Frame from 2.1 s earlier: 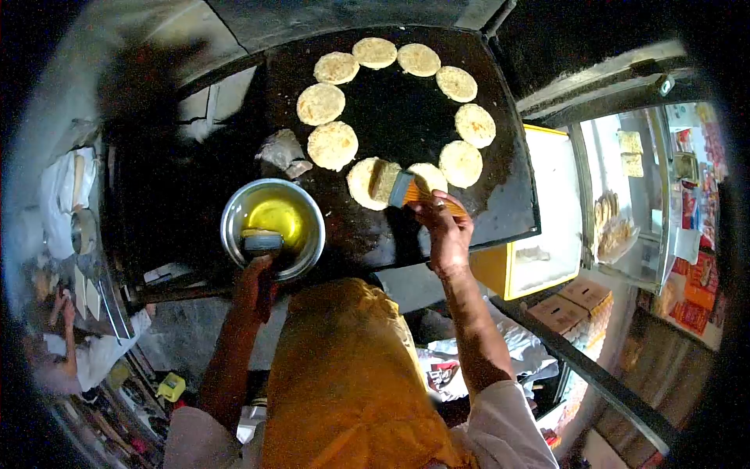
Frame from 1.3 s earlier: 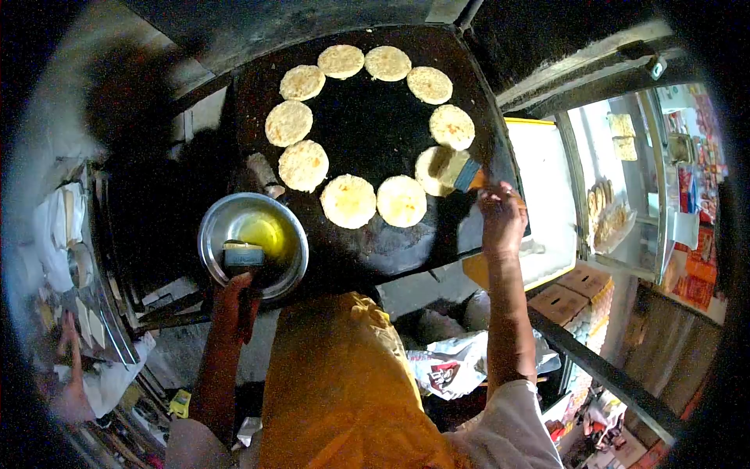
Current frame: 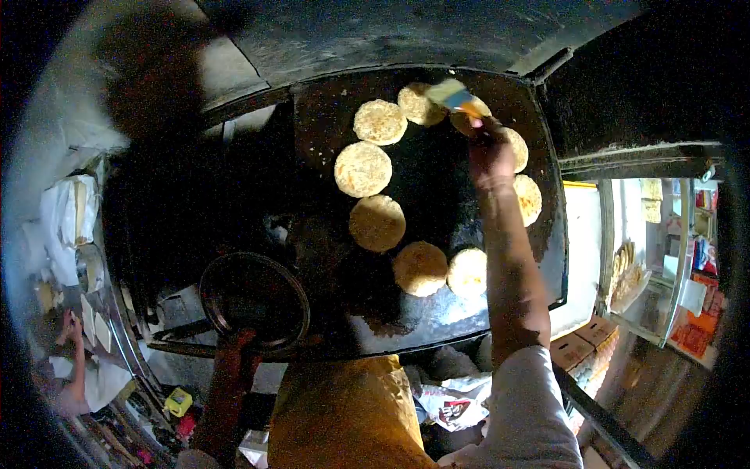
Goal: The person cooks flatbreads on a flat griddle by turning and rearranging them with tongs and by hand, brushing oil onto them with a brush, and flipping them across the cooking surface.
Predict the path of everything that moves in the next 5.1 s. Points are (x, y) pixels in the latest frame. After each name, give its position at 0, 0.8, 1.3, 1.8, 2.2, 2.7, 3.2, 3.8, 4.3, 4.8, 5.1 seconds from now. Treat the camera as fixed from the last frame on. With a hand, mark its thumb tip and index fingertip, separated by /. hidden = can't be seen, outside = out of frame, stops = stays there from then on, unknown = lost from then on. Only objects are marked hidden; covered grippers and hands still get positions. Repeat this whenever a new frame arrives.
steel oil bowl: (254, 303) (237, 300) (250, 290) (260, 354) (174, 388) (85, 343) (80, 299) stops
orange-handled brush: (462, 102) (399, 238) (445, 301) (291, 379) (186, 392) (90, 344) (84, 299) (84, 299) hidden hidden hidden
brown-handled brush: hidden (234, 330) (236, 305) (252, 365) (167, 345) (113, 324) (86, 309) hidden hidden hidden hidden
long metal tongs: hidden hidden hidden hidden hidden hidden (114, 342) (125, 336) (281, 413) (384, 367) (425, 253)
left hand: (258, 351)/(251, 333) (231, 330)/(237, 337) (235, 310)/(247, 301) (261, 372)/(272, 361) (188, 399)/(193, 384) (107, 354)/(95, 351) (88, 320)/(90, 316) (134, 355)/(132, 355) (284, 442)/(289, 435) (276, 328)/(288, 321) (310, 141)/(319, 138)
right hand: (491, 128)/(480, 122) (441, 250)/(436, 240) (478, 330)/(471, 319) (334, 415)/(335, 400) (251, 448)/(253, 431) (243, 408)/(246, 398) (190, 412)/(195, 403) (178, 398)/(177, 384) (305, 451)/(308, 440) (384, 430)/(387, 414) (432, 332)/(429, 317)

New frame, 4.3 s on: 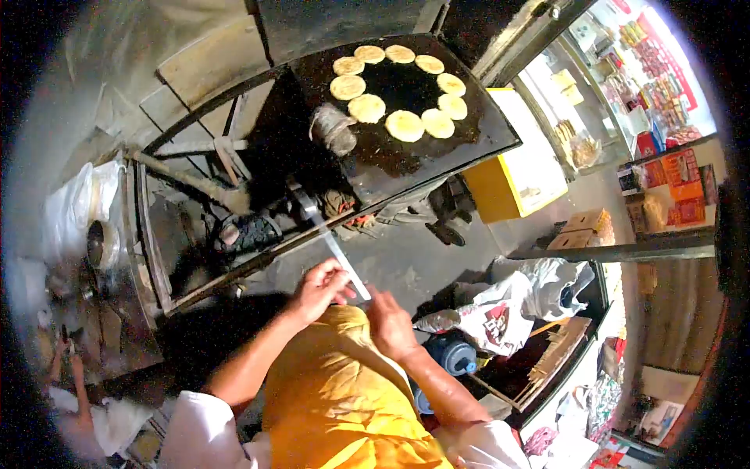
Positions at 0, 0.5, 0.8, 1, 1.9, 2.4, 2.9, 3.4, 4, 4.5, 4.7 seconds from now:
long metal tongs: (334, 246) (406, 161) (399, 99) (389, 85) (385, 97) (416, 139) (435, 166) (431, 171) (448, 192) (462, 169) (483, 163)
left hand: (346, 273)/(349, 273) (323, 130)/(329, 133) (320, 59)/(320, 68) (335, 44)/(329, 56) (337, 61)/(332, 71) (350, 86)/(345, 91) (359, 83)/(351, 83) (420, 101)/(412, 104) (366, 100)/(367, 75) (454, 95)/(447, 103) (431, 85)/(422, 84)
right hand: (371, 314)/(370, 289) (435, 222)/(429, 206) (425, 131)/(419, 126) (412, 107)/(404, 105) (418, 117)/(414, 118) (455, 171)/(452, 166) (464, 210)/(458, 204) (458, 215)/(450, 215) (467, 236)/(463, 232) (483, 208)/(477, 206) (503, 198)/(496, 199)

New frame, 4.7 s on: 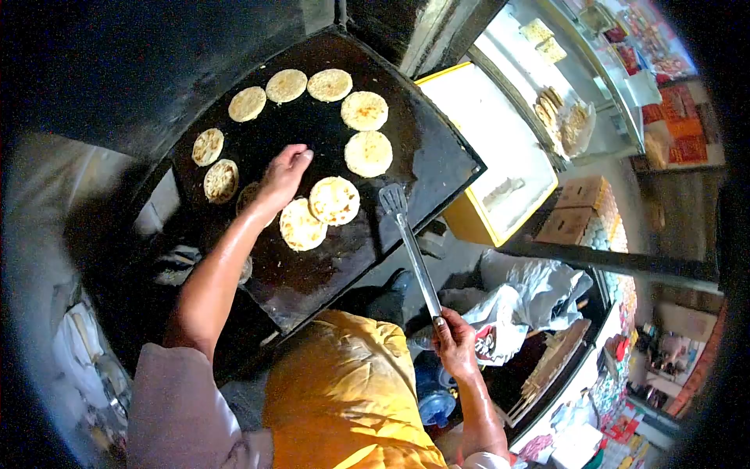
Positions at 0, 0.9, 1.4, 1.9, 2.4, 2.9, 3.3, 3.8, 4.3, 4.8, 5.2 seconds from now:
long metal tongs: (414, 256) (437, 193) (435, 146) (421, 119) (393, 97) (356, 96) (324, 92) (282, 105) (360, 103) (395, 119) (422, 147)
left hand: (314, 156)/(307, 149) (371, 128)/(350, 132) (362, 90)/(346, 92) (342, 77)/(341, 94) (327, 59)/(310, 66) (279, 59)/(270, 66) (270, 49)/(268, 68) (217, 79)/(237, 88) (205, 144)/(201, 143) (220, 168)/(214, 157) (321, 249)/(321, 232)
right hand: (438, 320)/(431, 314) (484, 237)/(476, 234) (478, 195)/(469, 179) (469, 163)/(462, 161) (438, 134)/(434, 132) (400, 131)/(387, 118) (385, 133)/(372, 119) (339, 135)/(331, 129) (407, 144)/(401, 133) (429, 162)/(425, 151) (452, 202)/(447, 191)

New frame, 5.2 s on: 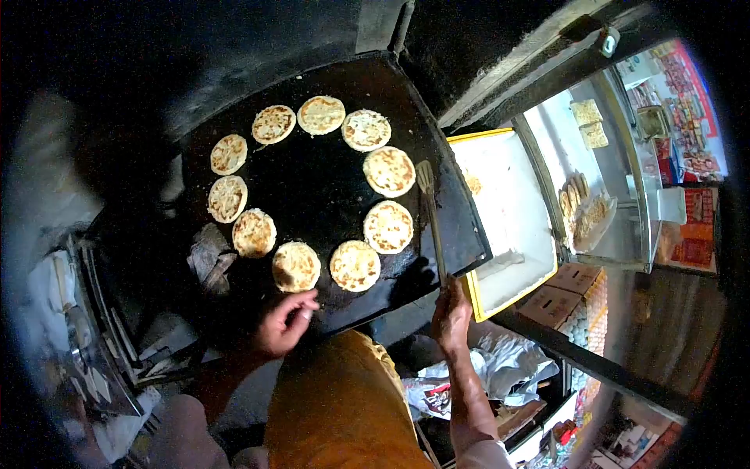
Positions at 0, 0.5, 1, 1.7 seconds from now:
long metal tongs: (436, 230) (436, 324) (375, 374) (276, 293)
left hand: (307, 312)/(311, 295) (307, 393)/(307, 382) (271, 413)/(266, 404) (215, 396)/(216, 390)
right hand: (446, 295)/(445, 283) (443, 376)/(444, 359) (406, 413)/(403, 400) (318, 352)/(312, 333)

